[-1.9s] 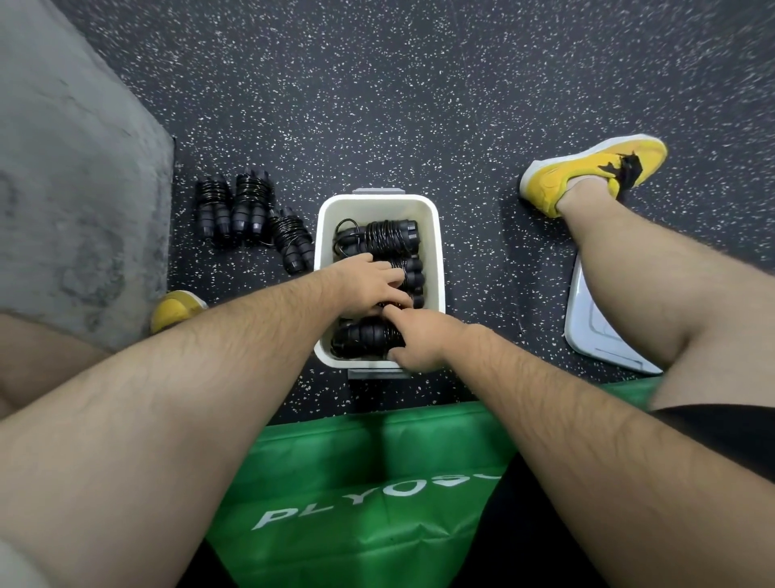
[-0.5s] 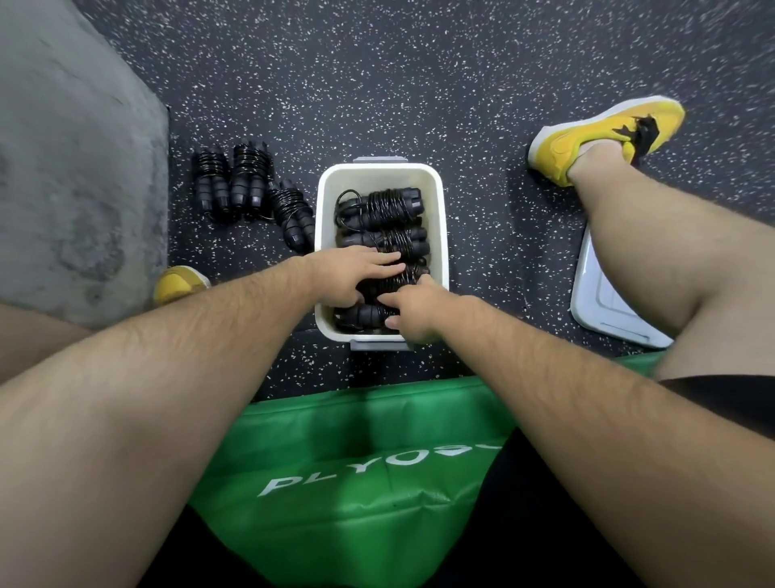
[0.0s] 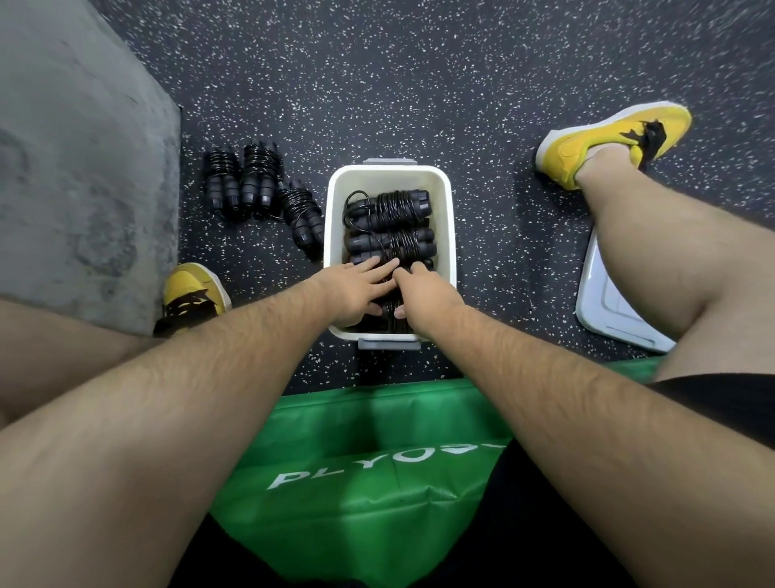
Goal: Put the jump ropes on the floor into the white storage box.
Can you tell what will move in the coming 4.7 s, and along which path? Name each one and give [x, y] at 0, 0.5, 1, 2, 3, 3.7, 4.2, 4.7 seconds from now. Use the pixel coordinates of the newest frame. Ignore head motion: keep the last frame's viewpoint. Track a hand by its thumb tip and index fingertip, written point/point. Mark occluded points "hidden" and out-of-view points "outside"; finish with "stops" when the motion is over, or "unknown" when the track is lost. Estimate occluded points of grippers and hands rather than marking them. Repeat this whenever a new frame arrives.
coiled black jump rope: [303, 218] [303, 218] [303, 218] [294, 194] [392, 207] [392, 219] [384, 191] [395, 196]
left hand: [378, 307]/[400, 270] [381, 322]/[405, 275] [377, 273]/[379, 253] [305, 220]/[307, 198] [379, 209]/[386, 169] [370, 221]/[383, 183] [375, 194]/[374, 169] [258, 171]/[242, 144]
right hand: [397, 309]/[401, 278] [409, 319]/[394, 300] [385, 264]/[379, 249] [302, 220]/[296, 195] [391, 223]/[393, 178] [402, 218]/[394, 190] [387, 196]/[392, 183] [265, 170]/[253, 143]

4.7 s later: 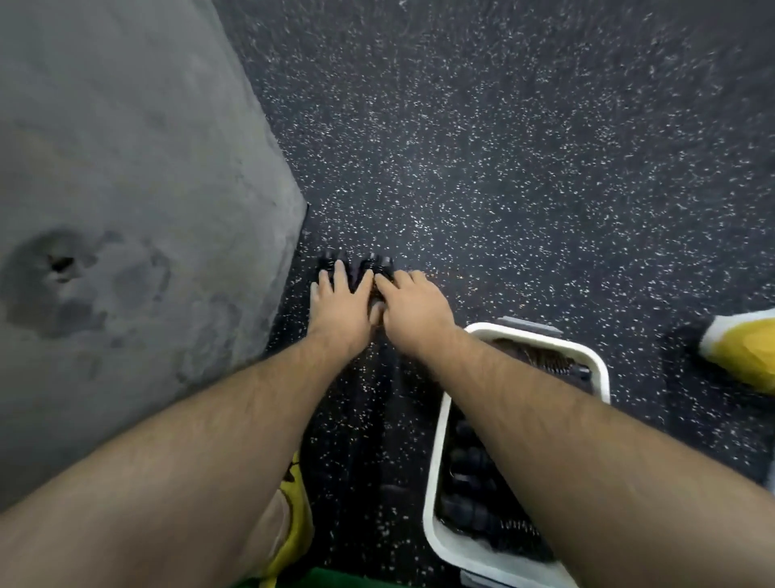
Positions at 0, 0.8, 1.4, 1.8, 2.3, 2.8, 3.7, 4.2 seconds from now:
coiled black jump rope: [377, 281] [404, 394] [459, 404] [506, 420] [503, 421] [493, 418] [525, 430] hidden
coiled black jump rope: [333, 278] [365, 364] [362, 376] [359, 385] [359, 385] [359, 385] [368, 391] [488, 477]
left hand: [376, 299]/[366, 266] [408, 425]/[374, 390] [467, 486]/[461, 411] [497, 452]/[506, 396] [494, 435]/[505, 391] [484, 448]/[487, 401] [362, 410]/[346, 351] [471, 526]/[505, 435]
right hand: [386, 304]/[379, 272] [403, 378]/[401, 331] [488, 455]/[485, 376] [527, 467]/[539, 398] [512, 454]/[534, 396] [516, 462]/[526, 401] [384, 394]/[368, 343] [501, 529]/[522, 437]

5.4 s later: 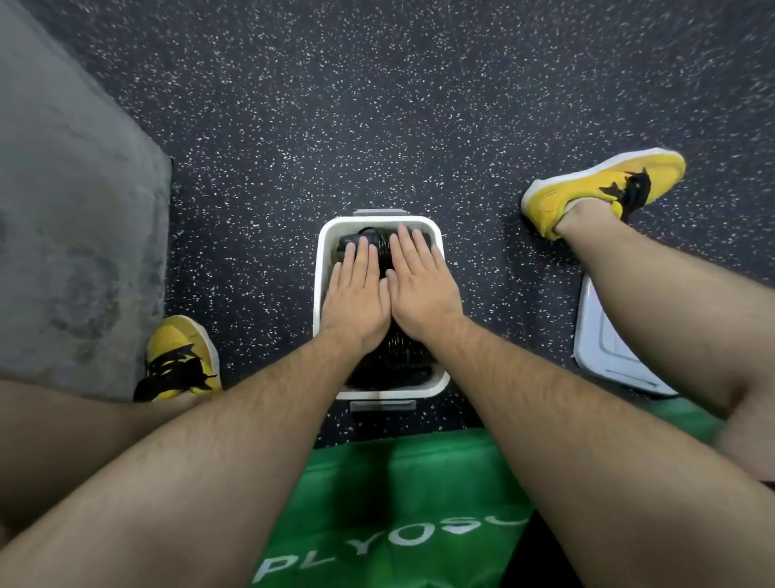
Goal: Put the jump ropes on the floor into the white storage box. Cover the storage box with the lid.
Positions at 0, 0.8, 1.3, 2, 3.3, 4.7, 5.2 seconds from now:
pale gray plastic box lid: [614, 344] [614, 344] [614, 344] [645, 318] outside [380, 306] [382, 310]
left hand: [380, 277]/[368, 243] [382, 279]/[370, 250] [491, 186]/[480, 193] [711, 282]/[689, 276] outside/[722, 61] [363, 323]/[331, 263] [423, 288]/[406, 246]
right hand: [392, 270]/[399, 234] [393, 275]/[401, 244] [511, 204]/[509, 190] [725, 291]/[732, 277] outside [378, 334]/[451, 302] [412, 243]/[431, 217]

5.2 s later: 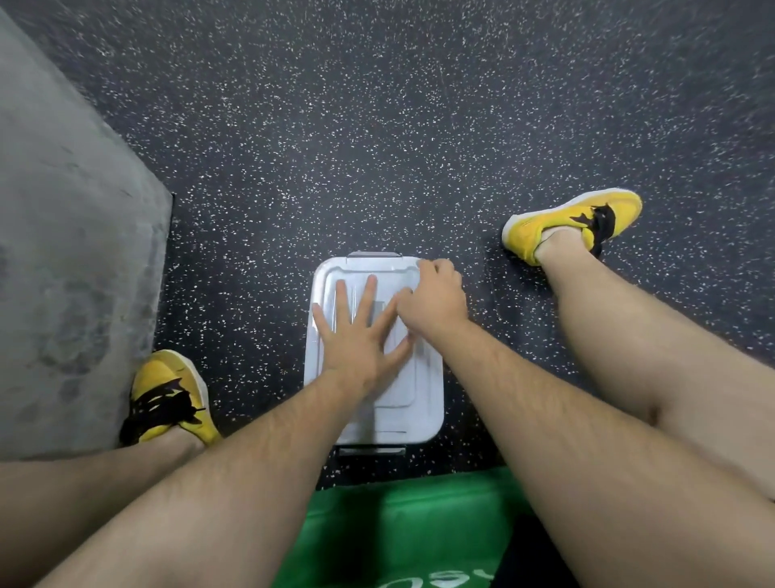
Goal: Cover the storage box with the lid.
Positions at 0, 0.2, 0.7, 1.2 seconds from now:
right hand: [405, 287]/[423, 262] [373, 275]/[385, 235] [400, 271]/[379, 259] [404, 310]/[387, 280]

